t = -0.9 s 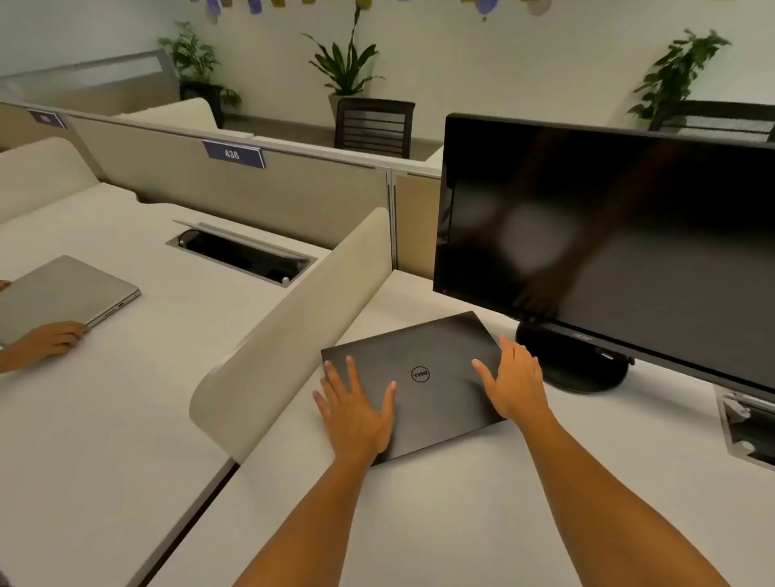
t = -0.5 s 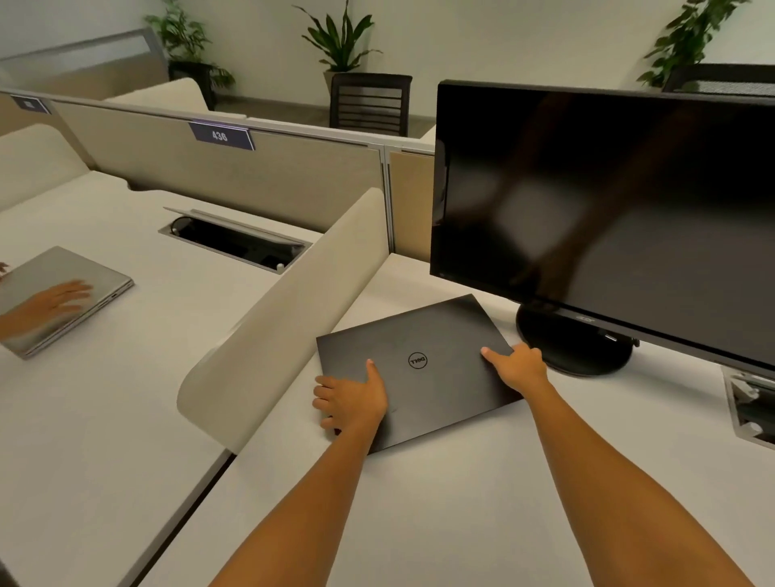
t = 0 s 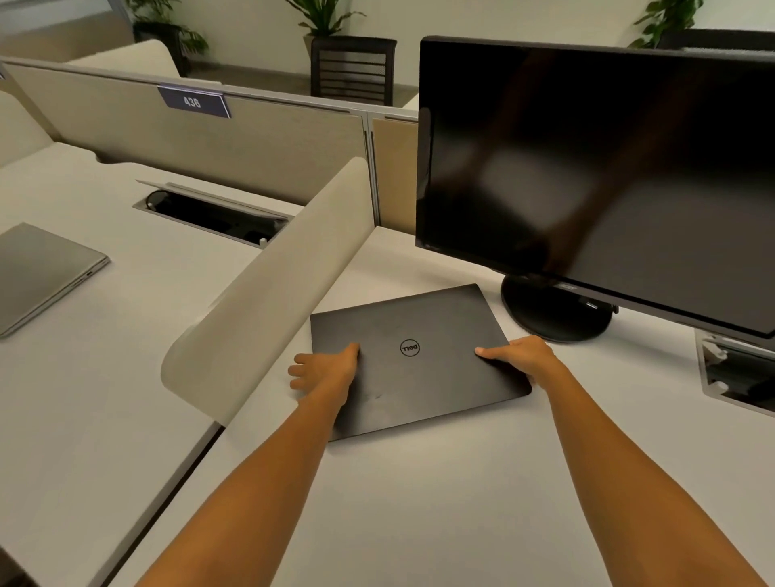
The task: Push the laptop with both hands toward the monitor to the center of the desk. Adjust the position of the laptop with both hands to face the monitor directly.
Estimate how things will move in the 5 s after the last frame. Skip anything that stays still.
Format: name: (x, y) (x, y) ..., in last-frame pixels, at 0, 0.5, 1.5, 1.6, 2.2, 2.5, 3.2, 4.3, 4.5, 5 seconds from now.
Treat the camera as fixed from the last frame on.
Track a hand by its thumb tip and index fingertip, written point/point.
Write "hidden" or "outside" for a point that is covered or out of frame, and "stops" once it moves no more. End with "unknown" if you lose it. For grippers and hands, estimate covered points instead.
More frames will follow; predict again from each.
dark gray Dell laptop: (414, 356) (439, 416) outside outside outside outside outside outside outside outside
left hand: (356, 346)/(307, 364) (384, 383)/(331, 400) (465, 531)/(398, 518) (465, 536)/(399, 519) (464, 542)/(401, 523) (452, 536)/(373, 491) (453, 542)/(389, 510) outside/(417, 497) outside/(418, 508) outside/(419, 512)
right hand: (475, 353)/(500, 360) (518, 438)/(528, 422) outside outside outside outside outside outside outside outside

